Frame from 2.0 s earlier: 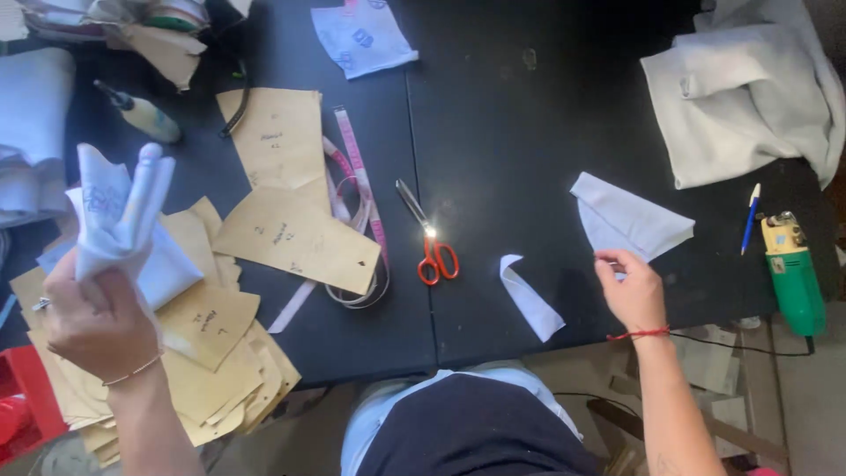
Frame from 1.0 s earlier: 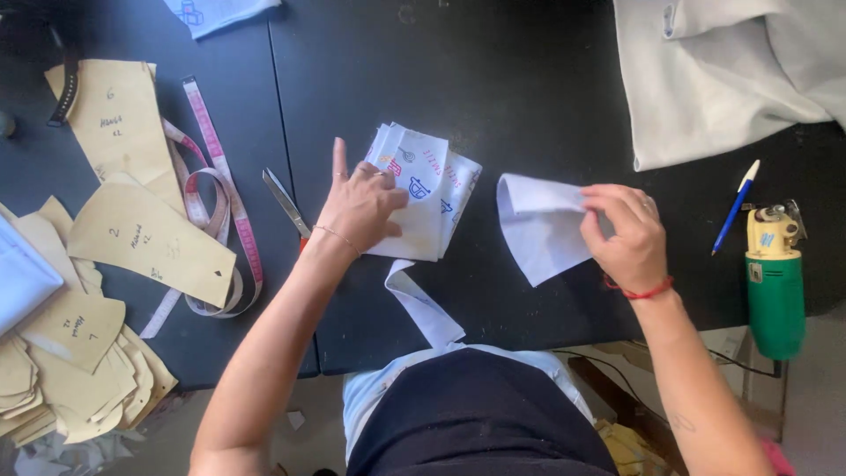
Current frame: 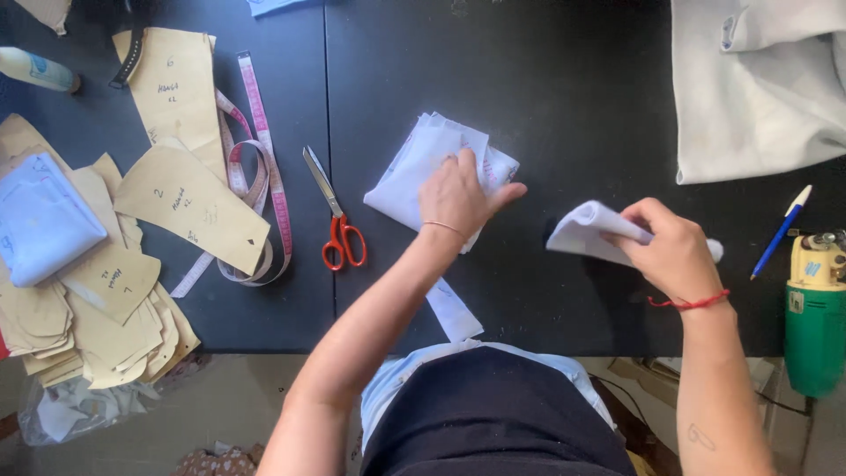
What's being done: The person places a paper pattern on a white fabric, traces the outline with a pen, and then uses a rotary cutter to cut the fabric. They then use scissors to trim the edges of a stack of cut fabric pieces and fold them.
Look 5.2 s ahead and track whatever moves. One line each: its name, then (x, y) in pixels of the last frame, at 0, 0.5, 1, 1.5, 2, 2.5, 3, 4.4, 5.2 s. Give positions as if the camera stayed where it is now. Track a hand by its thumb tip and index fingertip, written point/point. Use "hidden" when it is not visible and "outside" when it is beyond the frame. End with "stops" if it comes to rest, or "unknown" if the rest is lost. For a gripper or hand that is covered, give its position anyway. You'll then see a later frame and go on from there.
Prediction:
stack of printed fabric pieces: (439, 175) (442, 191) (410, 224) (406, 226) stops
folded white fabric sleeve piece: (615, 235) (636, 128) (437, 207) stops
pointed printed fabric scrap: (453, 312) (453, 312) (453, 312) (446, 311) (512, 287) (401, 291) (392, 291) stops
red-handled scissors: (336, 218) (336, 218) (336, 218) (336, 218) (336, 218) (336, 218) (316, 208) (458, 387) (448, 360)
left hand: (522, 186)/(470, 170) (420, 240)/(401, 214) (379, 314)/(373, 315) (364, 314)/(307, 316) (498, 394)/(472, 276) (357, 296)/(382, 287) (384, 340)/(381, 296) (388, 321)/(395, 311) (400, 323)/(401, 315)
right hand: (610, 239)/(625, 230) (638, 157)/(658, 144) (416, 305)/(404, 272) (441, 324)/(454, 310) (481, 330)/(475, 295) (357, 238)/(343, 231) (298, 258)/(301, 217) (439, 409)/(446, 412) (423, 407)/(433, 372)

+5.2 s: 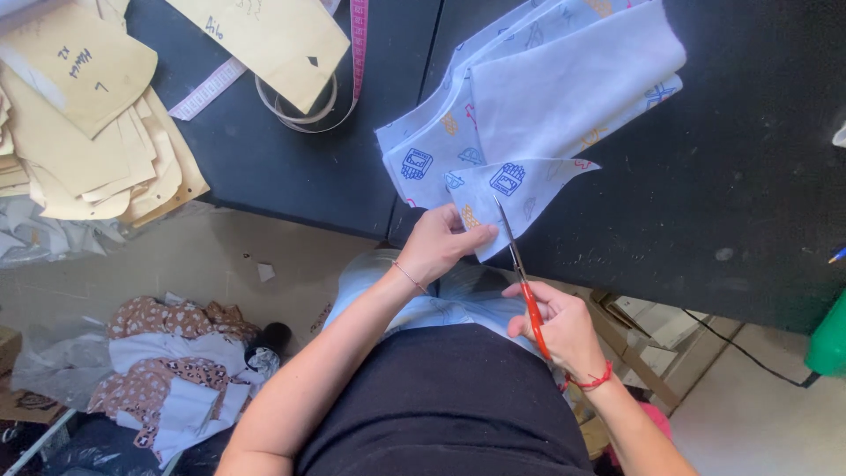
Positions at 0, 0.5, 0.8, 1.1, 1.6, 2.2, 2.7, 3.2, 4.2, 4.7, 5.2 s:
pointed printed fabric scrap: (509, 194) (506, 196) (505, 195) (506, 198) (507, 197) (531, 202) stops
red-handled scissors: (524, 280) (518, 269) (516, 267) (512, 252) (510, 247) (518, 258) (505, 256) (503, 255) (523, 240) (482, 241) (484, 218)
small rectangular printed fabric strip: hidden hidden hidden hidden hidden (441, 208) (435, 214) (442, 226) (379, 224) (389, 177) (425, 166)
left hand: (498, 230)/(486, 219) (497, 225)/(484, 218) (491, 225)/(479, 219) (490, 218)/(478, 217) (494, 224)/(484, 223) (453, 211)/(451, 213) (450, 220)/(454, 218) (457, 233)/(461, 231) (393, 196)/(408, 191) (391, 160)/(394, 141) (449, 165)/(422, 133)
right hand: (500, 327)/(508, 290) (493, 313)/(498, 273) (486, 311)/(496, 275) (481, 292)/(491, 254) (476, 288)/(488, 252) (504, 321)/(494, 266) (482, 320)/(485, 264) (476, 315)/(480, 255) (490, 295)/(497, 250) (477, 298)/(450, 259) (457, 268)/(460, 237)

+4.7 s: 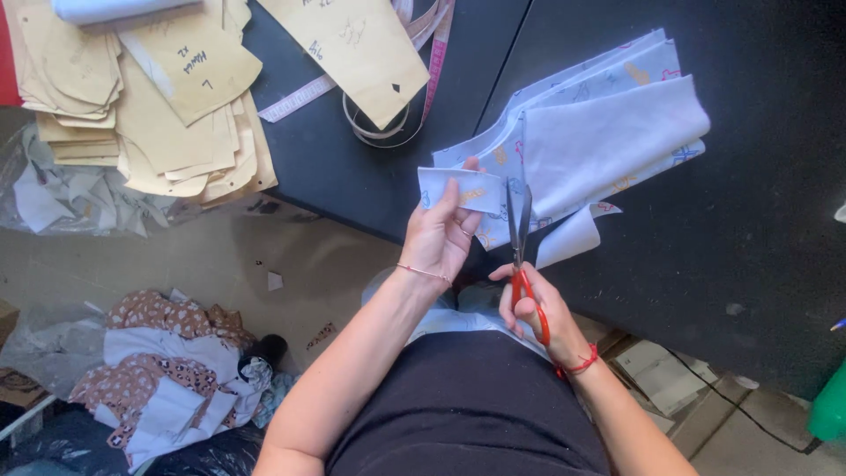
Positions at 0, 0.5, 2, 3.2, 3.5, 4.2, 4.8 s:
pointed printed fabric scrap: (572, 235) (572, 235) (572, 235) (598, 220) (589, 221) (545, 219) (537, 216)
red-handled scissors: (518, 264) (527, 244) (543, 245) (655, 280) (654, 288) (569, 317) (566, 319)
small rectangular printed fabric strip: (460, 190) (494, 185) (505, 202) (582, 196) (582, 196) hidden hidden
left hand: (458, 179)/(460, 164) (510, 189)/(486, 160) (531, 216)/(505, 176) (593, 269)/(613, 228) (600, 232)/(548, 229) (515, 229)/(498, 222) (509, 235)/(499, 233)
right hand: (524, 305)/(491, 275) (505, 279)/(501, 257) (513, 282)/(521, 251) (617, 292)/(625, 278) (612, 309)/(622, 289) (580, 351)/(543, 330) (576, 352)/(544, 345)

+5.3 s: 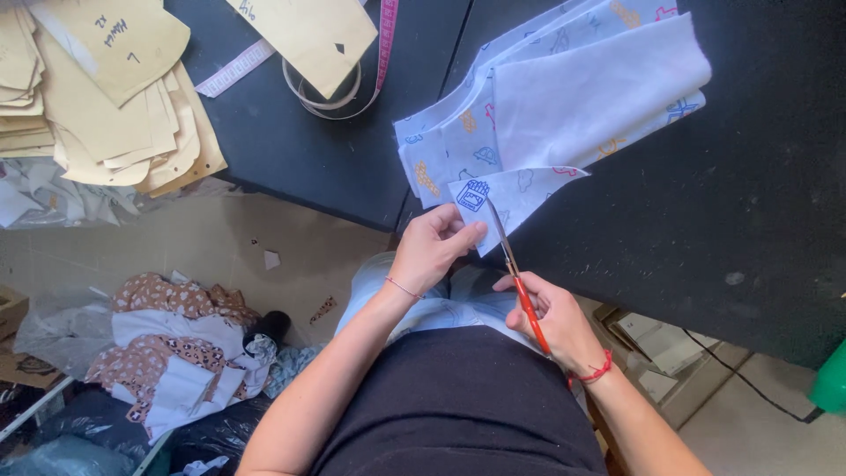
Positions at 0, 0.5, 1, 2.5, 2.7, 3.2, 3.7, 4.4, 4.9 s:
pointed printed fabric scrap: (509, 197) (504, 200) (510, 202) (525, 202) (525, 202) (536, 244) (290, 250) outside hidden
red-handled scissors: (517, 278) (513, 281) (509, 270) (628, 245) (677, 249) (669, 237) stops
left hand: (482, 226)/(473, 234) (474, 225)/(467, 223) (482, 225)/(470, 222) (442, 163)/(426, 126) (537, 236)/(496, 170) (504, 222)/(510, 234) (306, 241)/(296, 233) (12, 160)/outside (169, 167)/(168, 159)
right hand: (496, 318)/(496, 284) (490, 323)/(496, 291) (482, 310)/(489, 275) (583, 282)/(601, 251) (644, 277)/(660, 261) (645, 248)/(656, 219) (491, 225)/(497, 219) (172, 244)/(162, 231) (396, 175)/(433, 158)

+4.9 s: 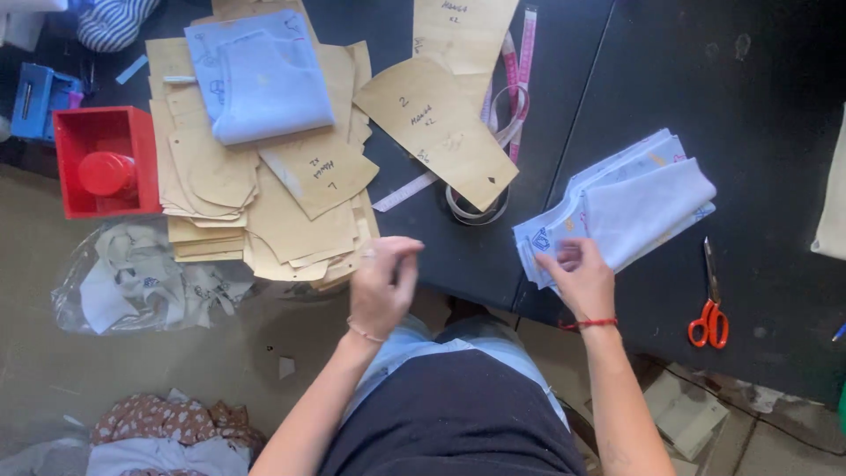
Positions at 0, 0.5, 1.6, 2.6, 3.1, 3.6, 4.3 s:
stack of printed fabric pieces: (615, 212) (614, 214) (658, 193) outside outside outside hidden
small fabric snippet with blue print: (541, 241) (649, 205) hidden hidden hidden hidden hidden
left hand: (411, 253)/(424, 246) (566, 244)/(549, 227) (665, 218)/(699, 204) outside outside outside outside
right hand: (537, 257)/(561, 245) (640, 228)/(667, 202) (711, 233)/(705, 241) unknown

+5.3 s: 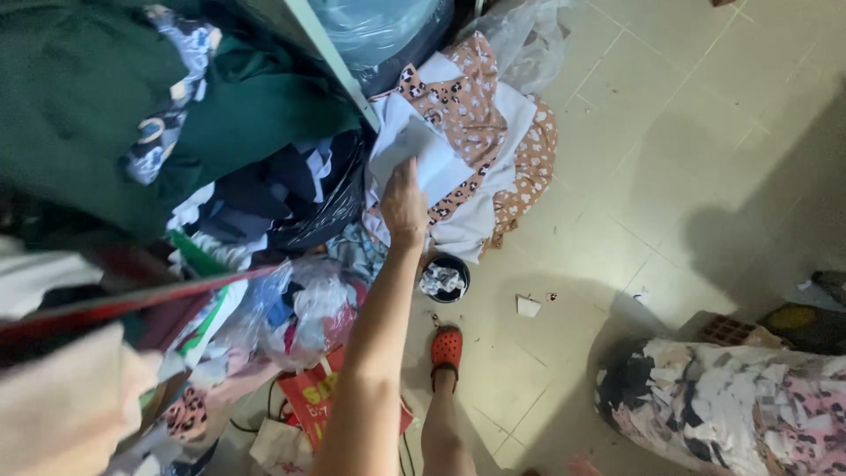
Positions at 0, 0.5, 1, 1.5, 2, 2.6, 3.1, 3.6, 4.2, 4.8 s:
small folded white fabric piece: (400, 148) (426, 147) hidden hidden hidden hidden hidden hidden hidden hidden
left hand: (417, 175)/(412, 159) outside/(493, 447) outside outside outside outside outside outside outside outside

